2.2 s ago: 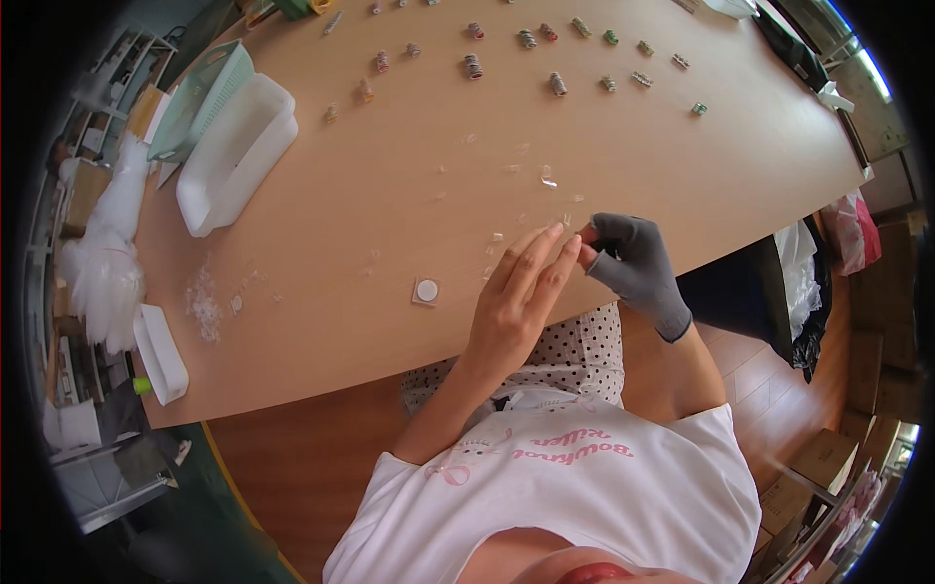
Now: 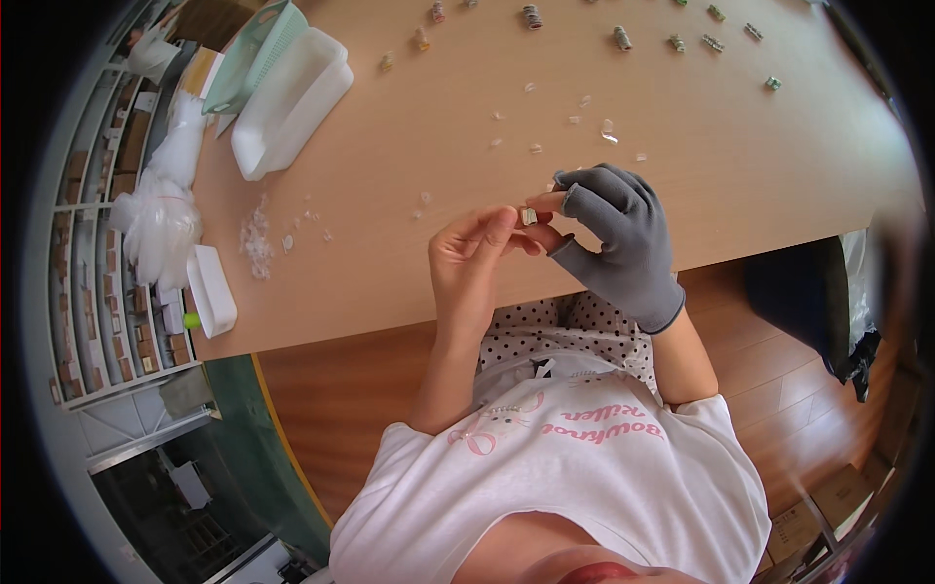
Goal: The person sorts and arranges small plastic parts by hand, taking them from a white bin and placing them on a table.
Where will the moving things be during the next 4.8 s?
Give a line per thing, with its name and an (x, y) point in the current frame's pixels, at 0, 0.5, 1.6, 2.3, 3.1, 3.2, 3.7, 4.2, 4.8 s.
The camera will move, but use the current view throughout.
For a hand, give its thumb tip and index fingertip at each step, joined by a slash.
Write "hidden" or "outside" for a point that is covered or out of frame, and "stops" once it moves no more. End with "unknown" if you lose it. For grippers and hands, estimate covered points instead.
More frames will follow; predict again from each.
short green bobbin stack: (527, 216) (562, 218) (708, 193) (754, 166) (754, 168) (753, 167) (689, 85) hidden hidden
green and white bobbin stack: (676, 44) (676, 44) (676, 44) (676, 44) (656, 50) (661, 58) (685, 73) (700, 80) (700, 80)
clear plastic wrapper scraps: (562, 134) (562, 134) (562, 134) (562, 134) (562, 134) (562, 134) (562, 134) (562, 134) (499, 146)
left hand: (503, 212)/(525, 211) (546, 220)/(555, 211) (584, 245)/(594, 235) (629, 34)/(620, 20) (636, 45)/(660, 38) (643, 49)/(667, 44) (671, 69)/(697, 70) (498, 102)/(509, 75) (484, 258)/(471, 231)
right hand: (543, 235)/(553, 211) (578, 238)/(569, 209) (706, 210)/(713, 192) (757, 174)/(760, 168) (757, 177)/(763, 173) (758, 178)/(763, 172) (698, 97)/(698, 85) (706, 143)/(703, 109) (499, 114)/(483, 122)

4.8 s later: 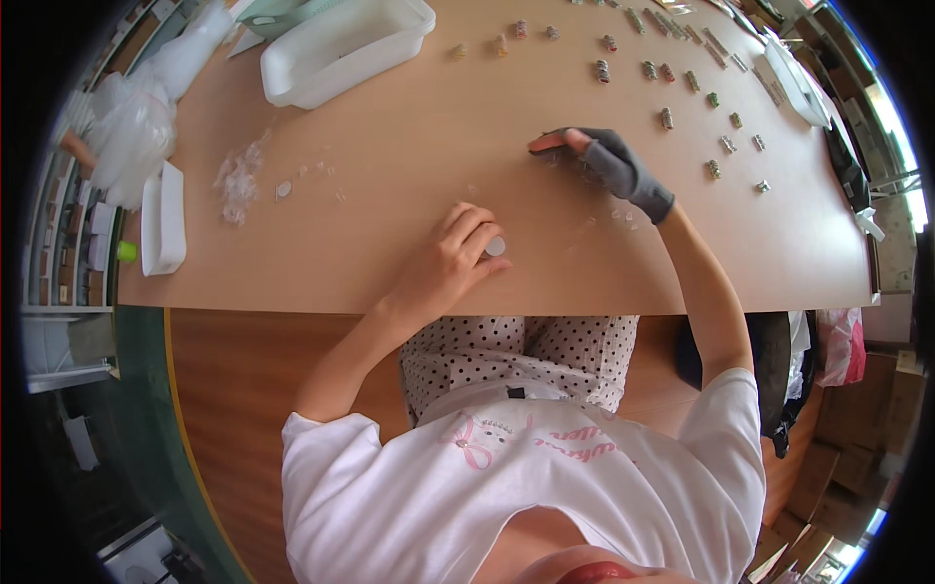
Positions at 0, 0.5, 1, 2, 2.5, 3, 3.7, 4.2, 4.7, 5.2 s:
clear square with white disc: (494, 245) (358, 265) (269, 274) (250, 204) (240, 210) (214, 239) (454, 154) (458, 141) stops
clear plastic wrapper scraps: (562, 168) (278, 178) (240, 168) (240, 181) stops
left hand: (501, 268)/(500, 238) (388, 268)/(361, 242) (296, 271)/(271, 261) (266, 198)/(267, 185) (250, 193)/(239, 183) (216, 218)/(208, 213) (456, 172)/(454, 146) (347, 82)/(340, 61) (333, 97)/(324, 83) (361, 69)/(362, 56)
right hand: (569, 141)/(540, 142) (563, 154)/(579, 141) (273, 155)/(284, 132) (379, 148)/(379, 133) (535, 102)/(530, 93) (235, 191)/(227, 184) (540, 176)/(526, 154) (559, 189)/(549, 174) (462, 41)/(443, 22) (377, 61)/(369, 50)

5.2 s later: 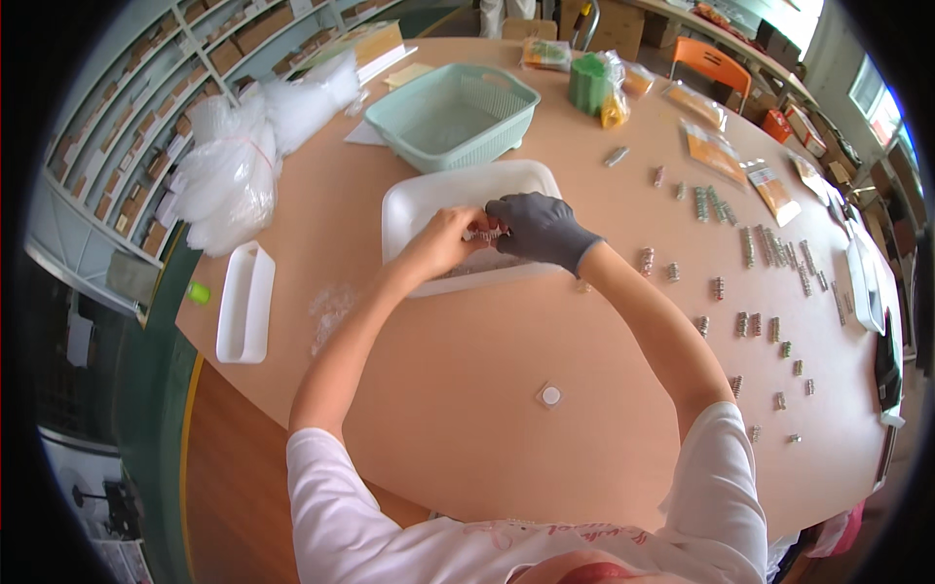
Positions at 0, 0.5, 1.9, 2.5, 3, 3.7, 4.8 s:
multicolored bobbin stack: (486, 234) (603, 423) (607, 466) (608, 459) (592, 434) (606, 446) (609, 435)
left hand: (484, 242)/(489, 227) (594, 419)/(598, 413) (605, 453)/(603, 447) (608, 446)/(608, 436) (599, 422)/(601, 418) (606, 438)/(617, 436) (600, 426)/(623, 411)
right hand: (502, 241)/(497, 224) (595, 435)/(608, 421) (605, 473)/(615, 461) (603, 465)/(616, 460) (631, 437)/(639, 429) (617, 449)/(630, 442) (614, 442)/(614, 425)

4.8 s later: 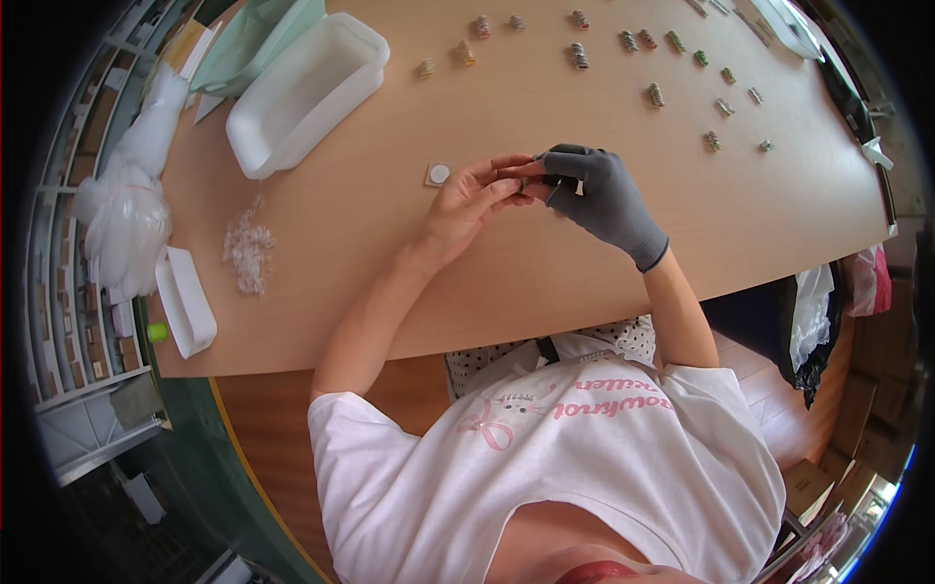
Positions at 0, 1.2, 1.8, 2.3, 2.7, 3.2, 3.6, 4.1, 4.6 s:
multicolored bobbin stack: (523, 182) (508, 191) (497, 187) (491, 187) (489, 215) (447, 206) (447, 229) stops
left hand: (513, 182)/(532, 159) (508, 180)/(511, 180) (525, 193)/(522, 185) (501, 178)/(504, 175) (488, 207)/(505, 204) (465, 217)/(464, 209) (463, 234)/(464, 217) (456, 236)/(453, 221) (433, 224)/(443, 217)
right hand: (541, 192)/(529, 175) (556, 207)/(562, 190) (638, 188)/(643, 173) (537, 202)/(540, 189) (506, 225)/(509, 212) (542, 218)/(532, 211) (523, 230)/(509, 214) (477, 235)/(472, 223) (461, 240)/(453, 218)

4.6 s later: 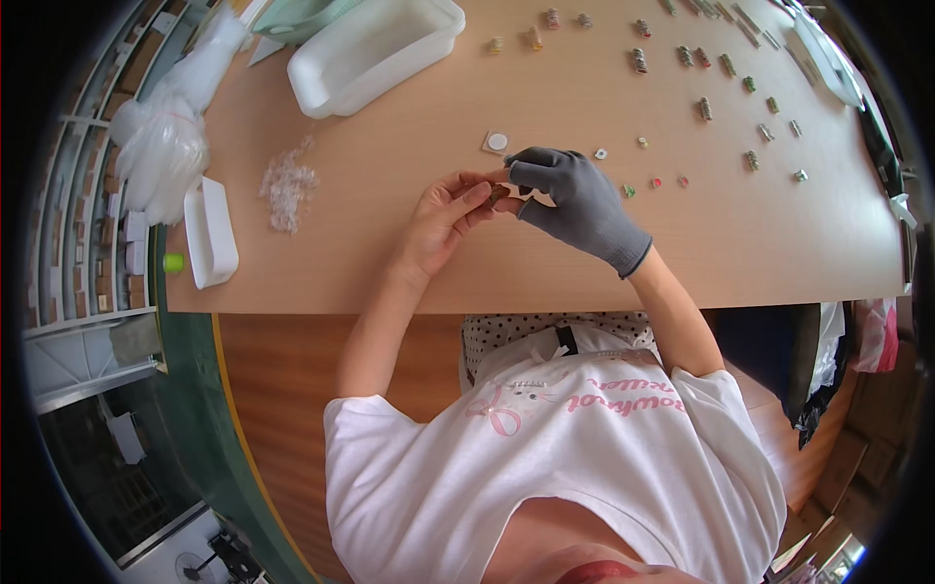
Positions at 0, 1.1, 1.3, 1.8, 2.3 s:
multicolored bobbin stack: (495, 194) (483, 211) (482, 203) hidden hidden
left hand: (483, 187)/(492, 183) (483, 195)/(486, 197) (473, 190)/(478, 192) (450, 192)/(460, 184) (460, 189)/(464, 181)
right hand: (509, 206)/(504, 184) (536, 210)/(537, 196) (537, 220)/(536, 201) (525, 213)/(522, 197) (503, 153)/(510, 135)

